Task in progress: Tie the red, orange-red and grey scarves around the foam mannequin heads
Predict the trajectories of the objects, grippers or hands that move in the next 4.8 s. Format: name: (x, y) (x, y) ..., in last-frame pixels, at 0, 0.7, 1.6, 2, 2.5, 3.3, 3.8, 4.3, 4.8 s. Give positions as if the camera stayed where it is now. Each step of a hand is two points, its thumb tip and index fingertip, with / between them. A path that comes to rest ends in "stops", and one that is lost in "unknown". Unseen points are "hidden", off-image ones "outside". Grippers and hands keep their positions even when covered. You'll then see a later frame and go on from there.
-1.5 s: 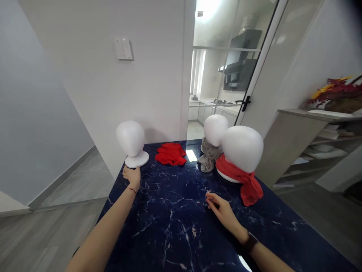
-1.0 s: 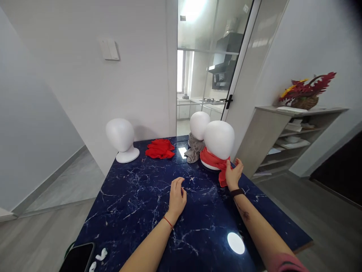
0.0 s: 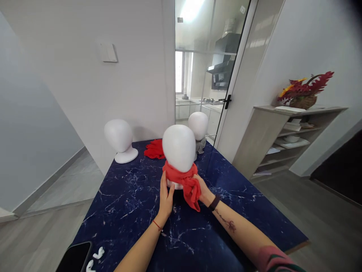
white foam mannequin head: (179, 153) (162, 164) stops
orange-red scarf: (186, 181) (173, 193) (175, 194) (175, 194) (174, 195) (174, 195) (175, 196) (172, 198) (172, 198)
left hand: (172, 185)/(165, 173) (164, 193)/(160, 195) (171, 201)/(177, 197) (168, 202)/(174, 191) (169, 202)/(171, 193) (172, 200)/(175, 196) (172, 199)/(173, 191) (168, 203)/(174, 196) (173, 199)/(169, 197)

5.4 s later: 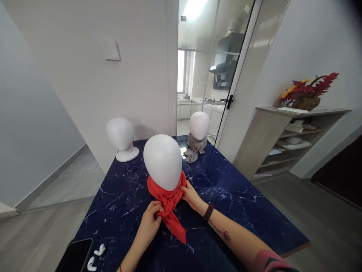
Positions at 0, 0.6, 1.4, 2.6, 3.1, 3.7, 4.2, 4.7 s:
white foam mannequin head: (163, 165) (163, 165) (162, 164) (163, 165) (163, 165) (111, 150) (111, 159) (112, 159)
orange-red scarf: (169, 202) (170, 207) (154, 190) (179, 203) (178, 206) (185, 182) (166, 182) (168, 170)
left hand: (158, 218)/(165, 218) (165, 203)/(164, 205) (166, 198)/(152, 182) (167, 209)/(173, 200) (172, 182)/(159, 170) (129, 170)/(107, 161) (128, 173)/(107, 169) (126, 173)/(111, 170)
right hand: (178, 186)/(179, 180) (184, 177)/(184, 183) (176, 132)/(172, 133) (193, 199)/(193, 180) (188, 208)/(185, 207) (201, 171)/(199, 170) (154, 203)/(155, 180) (170, 165)/(170, 161)

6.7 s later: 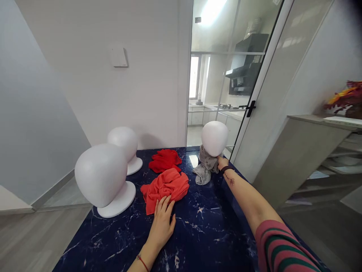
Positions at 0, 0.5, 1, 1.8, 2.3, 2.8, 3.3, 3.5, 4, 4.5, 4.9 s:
orange-red scarf: (166, 187) (142, 201) stops
white foam mannequin head: hidden (218, 148) (200, 205) (171, 207) (171, 208) (171, 208) (171, 208) (171, 208) (171, 208) (172, 205) (171, 209)
grey scarf: hidden (213, 174) outside outside (164, 269) outside (192, 269) (176, 263) outside hidden outside
left hand: (171, 213)/(175, 201) (173, 213)/(175, 197) (176, 256)/(163, 218) (151, 261)/(152, 225) (127, 256)/(134, 223) outside (121, 248)/(133, 232) (131, 250)/(140, 228) (158, 265)/(146, 224) (155, 263)/(145, 226) (158, 264)/(146, 225)

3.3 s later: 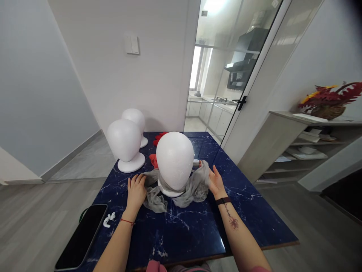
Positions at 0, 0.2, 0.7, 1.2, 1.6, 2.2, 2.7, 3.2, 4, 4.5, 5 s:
white foam mannequin head: (175, 163) (175, 163) (174, 163) (175, 162) (174, 163) (175, 163) (175, 163) (175, 163) (164, 159) (110, 169) (133, 172)
grey scarf: (187, 190) (177, 190) (159, 191) (183, 200) (201, 194) (209, 183) (151, 148) (221, 196) (218, 195) (189, 192) (187, 190)
left hand: (141, 186)/(148, 179) (148, 187)/(152, 176) (165, 193)/(157, 173) (163, 193)/(156, 174) (166, 192)/(157, 173) (166, 192)/(158, 173) (166, 192)/(158, 175) (166, 189)/(157, 172) (166, 183)/(160, 172) (127, 195)/(117, 181) (135, 195)/(130, 185)
right hand: (213, 165)/(203, 164) (202, 170)/(202, 168) (168, 128)/(165, 129) (207, 161)/(200, 159) (221, 188)/(221, 180) (204, 164)/(204, 164) (152, 117)/(152, 117) (235, 165)/(231, 158) (214, 196)/(207, 186) (197, 184)/(197, 174) (185, 190)/(180, 182)

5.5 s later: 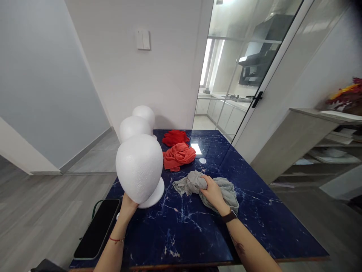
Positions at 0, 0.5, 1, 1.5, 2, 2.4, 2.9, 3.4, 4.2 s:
grey scarf: (205, 190) (205, 190) (204, 190) (205, 190) (200, 198) (198, 197) (183, 187) stops
left hand: (144, 193)/(138, 182) (141, 191)/(134, 180) (142, 192)/(135, 180) (148, 222)/(153, 219) (184, 191)/(189, 188) (183, 189)/(185, 180) (179, 191)/(181, 178) (208, 227)/(203, 229) (190, 212)/(195, 218)
right hand: (203, 187)/(200, 179) (204, 188)/(200, 179) (203, 188)/(199, 179) (204, 187)/(200, 178) (199, 201)/(192, 185) (215, 203)/(206, 178) (192, 195)/(184, 178) (209, 167)/(209, 172) (218, 167)/(216, 171)

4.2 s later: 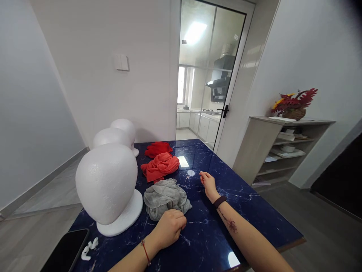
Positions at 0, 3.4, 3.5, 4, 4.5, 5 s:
grey scarf: (166, 199) (166, 199) (166, 199) (166, 199) (166, 199) (176, 195)
left hand: (176, 225)/(182, 231) (178, 226)/(183, 233) (179, 226)/(183, 233) (179, 225)/(182, 232) (178, 223)/(182, 231) (165, 203)/(168, 196)
right hand: (200, 171)/(200, 175) (224, 164)/(221, 161) (217, 165)/(215, 164) (193, 176)/(193, 185) (177, 200)/(177, 181) (185, 190)/(183, 187)

